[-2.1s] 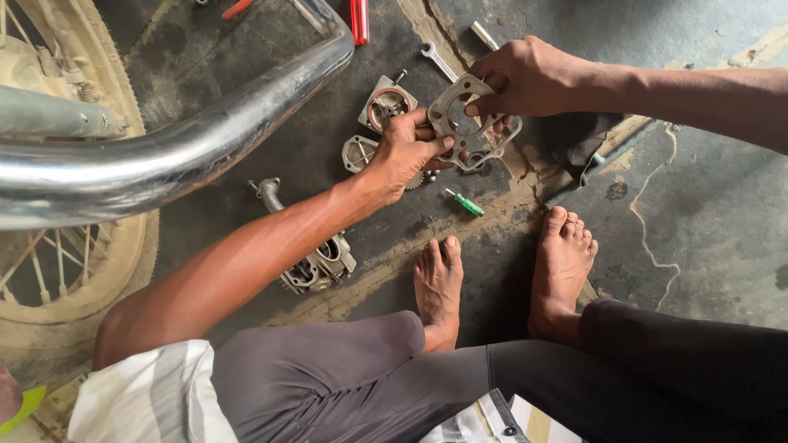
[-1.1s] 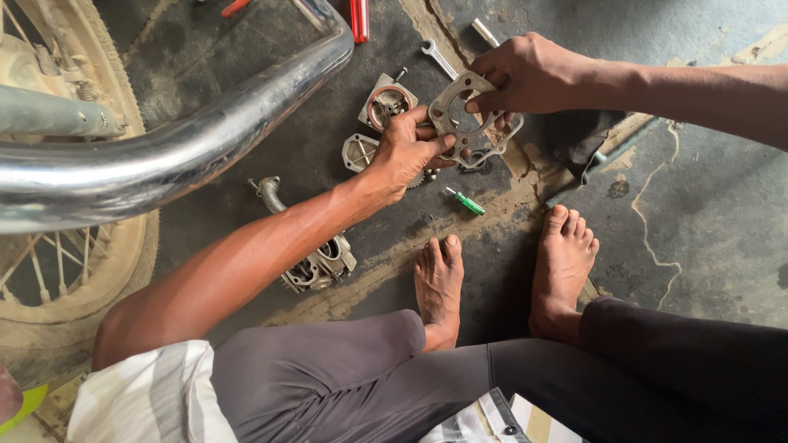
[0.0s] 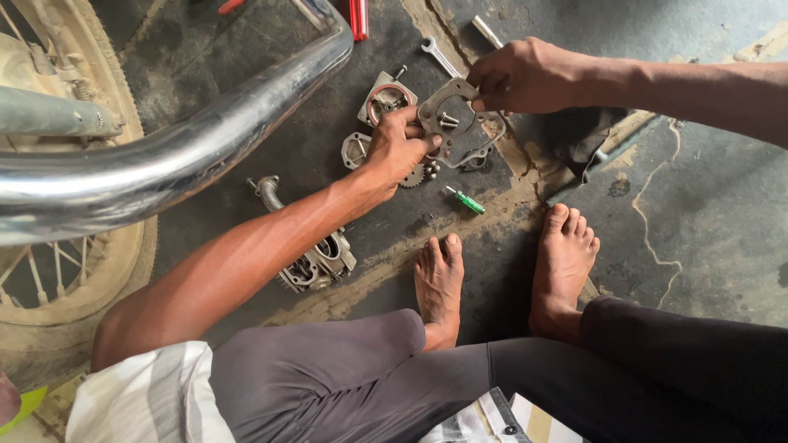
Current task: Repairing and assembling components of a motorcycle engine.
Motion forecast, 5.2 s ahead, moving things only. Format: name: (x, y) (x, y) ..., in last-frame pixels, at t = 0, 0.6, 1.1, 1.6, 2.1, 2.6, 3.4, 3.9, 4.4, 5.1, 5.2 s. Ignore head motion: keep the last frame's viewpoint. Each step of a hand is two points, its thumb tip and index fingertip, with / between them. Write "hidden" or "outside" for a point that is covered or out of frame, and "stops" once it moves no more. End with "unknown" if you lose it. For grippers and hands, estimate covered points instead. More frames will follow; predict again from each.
grey metal cylinder head gasket: (461, 122) (462, 122) (463, 122) (445, 113) (396, 173) (420, 227) (415, 227) (424, 229) (428, 229) stops
left hand: (439, 140)/(443, 123) (441, 141)/(445, 127) (442, 141)/(445, 128) (431, 139)/(438, 118) (375, 180)/(370, 164) (389, 232)/(382, 226) (384, 228)/(372, 217) (387, 229)/(369, 217) (387, 229)/(372, 218) (364, 195)/(335, 191) (361, 183)/(329, 182)
right hand: (475, 105)/(473, 86) (478, 108)/(476, 94) (479, 108)/(476, 96) (469, 100)/(476, 97) (470, 78)/(477, 76) (459, 73)/(469, 71) (465, 75)/(475, 71) (473, 69)/(484, 70) (479, 72)/(489, 67) (482, 75)/(492, 75) (485, 80)/(493, 77)

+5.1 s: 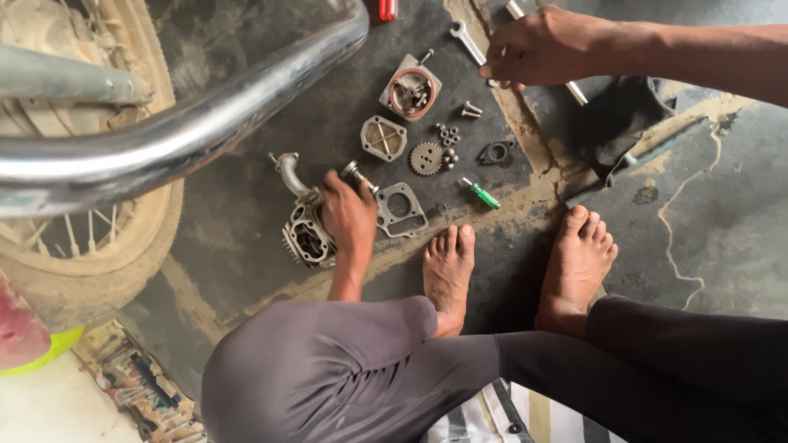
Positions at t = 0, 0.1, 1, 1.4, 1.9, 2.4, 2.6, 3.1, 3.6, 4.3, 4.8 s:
steel camshaft with bearing: (358, 177) (359, 177) (443, 165) (420, 172) (421, 180) (438, 169) (435, 164) (382, 154) (364, 194) (326, 183) (342, 183)
left hand: (367, 181)/(338, 175) (365, 170)/(334, 166) (434, 209)/(402, 175) (432, 218)/(400, 193) (436, 225)/(397, 208) (433, 224)/(394, 208) (432, 224)/(390, 206) (413, 219)/(369, 211) (411, 219)/(390, 210) (400, 219)/(360, 196) (409, 224)/(371, 185)
right hand: (484, 71)/(497, 72) (488, 76)/(498, 74) (453, 222)/(430, 168) (455, 229)/(428, 176) (464, 239)/(438, 189) (462, 236)/(435, 183) (464, 236)/(429, 176) (560, 329)/(544, 303) (493, 283)/(430, 200) (503, 183)/(464, 133) (480, 224)/(424, 154)

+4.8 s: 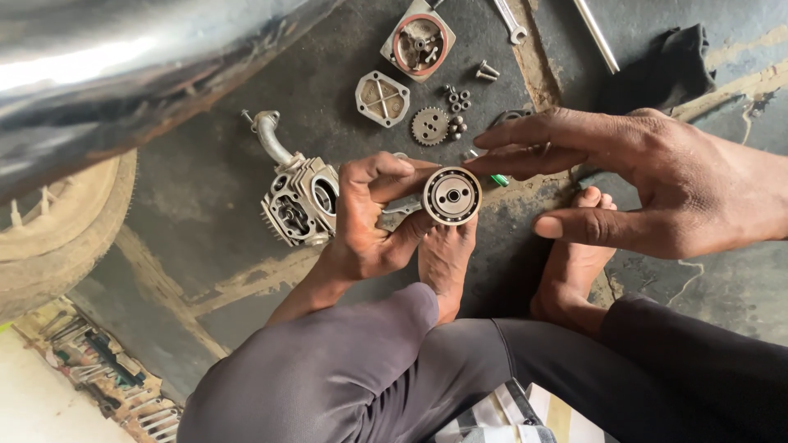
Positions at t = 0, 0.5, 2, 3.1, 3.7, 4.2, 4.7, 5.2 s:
steel camshaft with bearing: (451, 196) (454, 193) (471, 197) (476, 196) (479, 197) (481, 194) (448, 154) (430, 137)
left hand: (438, 218)/(400, 168) (439, 218)/(400, 161) (459, 216)/(428, 160) (465, 214)/(430, 167) (469, 214)/(435, 170) (471, 213)/(430, 172) (451, 176)/(431, 122) (429, 153)/(423, 116)
right hand: (546, 234)/(481, 138) (544, 214)/(481, 116) (502, 231)/(467, 165) (514, 228)/(481, 163) (522, 225)/(483, 162) (524, 221)/(487, 156) (490, 160)/(472, 90) (462, 178)/(474, 135)

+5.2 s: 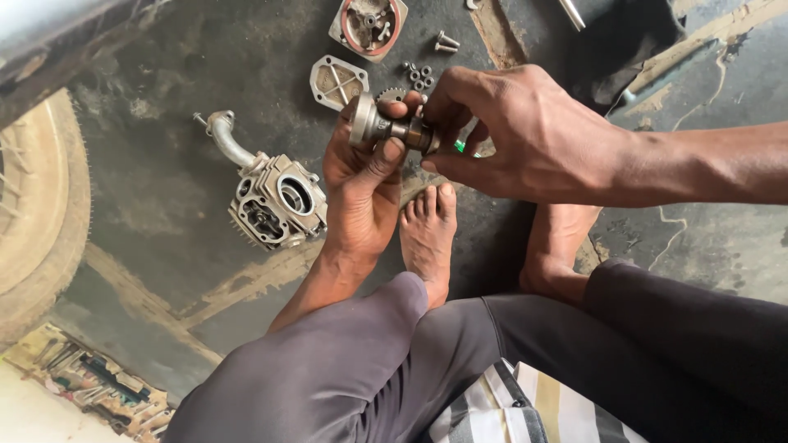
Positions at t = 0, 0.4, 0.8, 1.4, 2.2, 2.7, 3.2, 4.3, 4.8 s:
steel camshaft with bearing: (394, 128) (389, 127) (383, 126) (364, 121) (328, 135) (306, 141) (289, 183) stops
left hand: (395, 144)/(385, 106) (388, 145)/(374, 109) (383, 145)/(365, 111) (363, 133)/(339, 104) (349, 133)/(306, 129) (328, 142)/(281, 135) outside outside outside
right hand: (430, 167)/(438, 121) (437, 163)/(446, 110) (433, 159)/(441, 109) (417, 153)/(419, 110) (543, 149)/(500, 108) (581, 98)/(546, 74) (646, 50)/(614, 49) (644, 66)/(631, 54) (631, 78)/(620, 60)

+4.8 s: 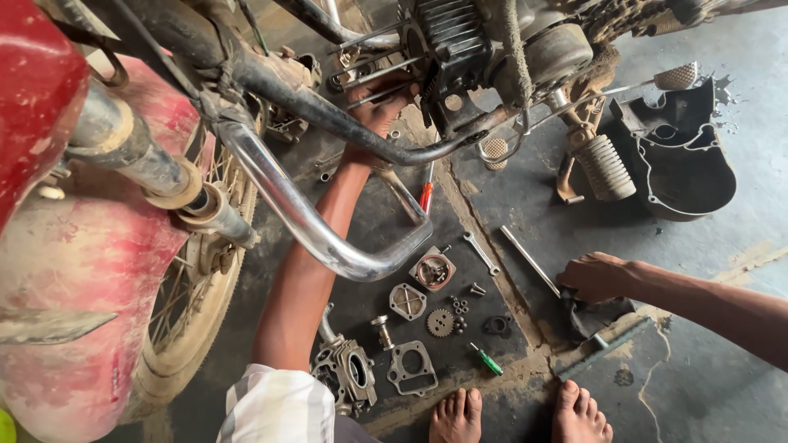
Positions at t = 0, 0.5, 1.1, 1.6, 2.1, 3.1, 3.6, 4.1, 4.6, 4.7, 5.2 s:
silver combination wrench: (480, 252) (480, 252) (480, 252) (480, 252) (455, 231) (471, 112) (475, 105) (479, 100) (478, 105) stops
left hand: (415, 89)/(413, 77) (420, 88)/(420, 76) (426, 91)/(420, 104) unknown
right hand: (576, 299)/(567, 289) (571, 375)/(575, 372) (595, 312)/(592, 309) (511, 268)/(507, 258) (462, 243)/(464, 228) (482, 115)/(490, 113) (460, 129)/(468, 119) (471, 124)/(478, 113) (480, 142)/(477, 119) (476, 147)/(469, 130) (466, 137)/(475, 142)

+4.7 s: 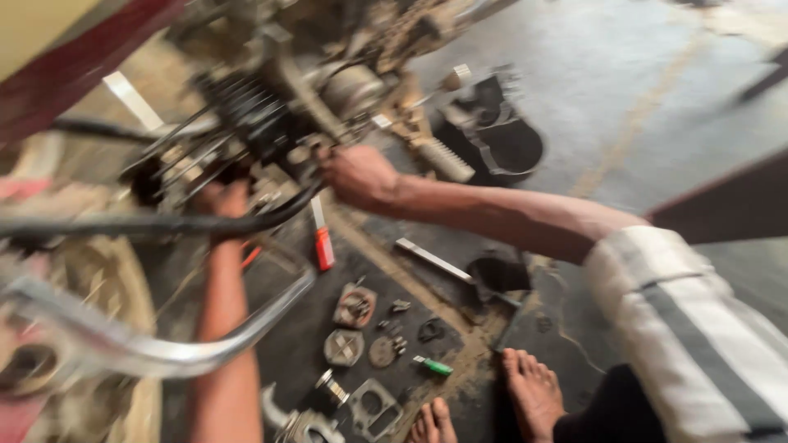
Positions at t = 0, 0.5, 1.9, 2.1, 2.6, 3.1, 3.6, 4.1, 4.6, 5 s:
silver combination wrench: (314, 145) (318, 148) (315, 143) (307, 143) (309, 145) (310, 135) (316, 135) (318, 150) (324, 144) (332, 142)
left hand: (247, 160)/(232, 160) (253, 159)/(244, 166) (250, 154)/(243, 181) (251, 157)/(239, 192) (252, 160)/(238, 168) (231, 229)/(225, 230) (371, 217)/(347, 187) (329, 164)/(313, 140) (317, 167)/(300, 143) (318, 165)/(303, 142)
right hand: (341, 178)/(327, 167) (326, 174)/(337, 174) (344, 166)/(317, 139) (348, 164)/(316, 130) (345, 155)/(329, 149) (341, 158)/(326, 136) (343, 148)/(342, 140) (354, 171)/(342, 155) (427, 176)/(395, 169) (435, 134)/(401, 105)

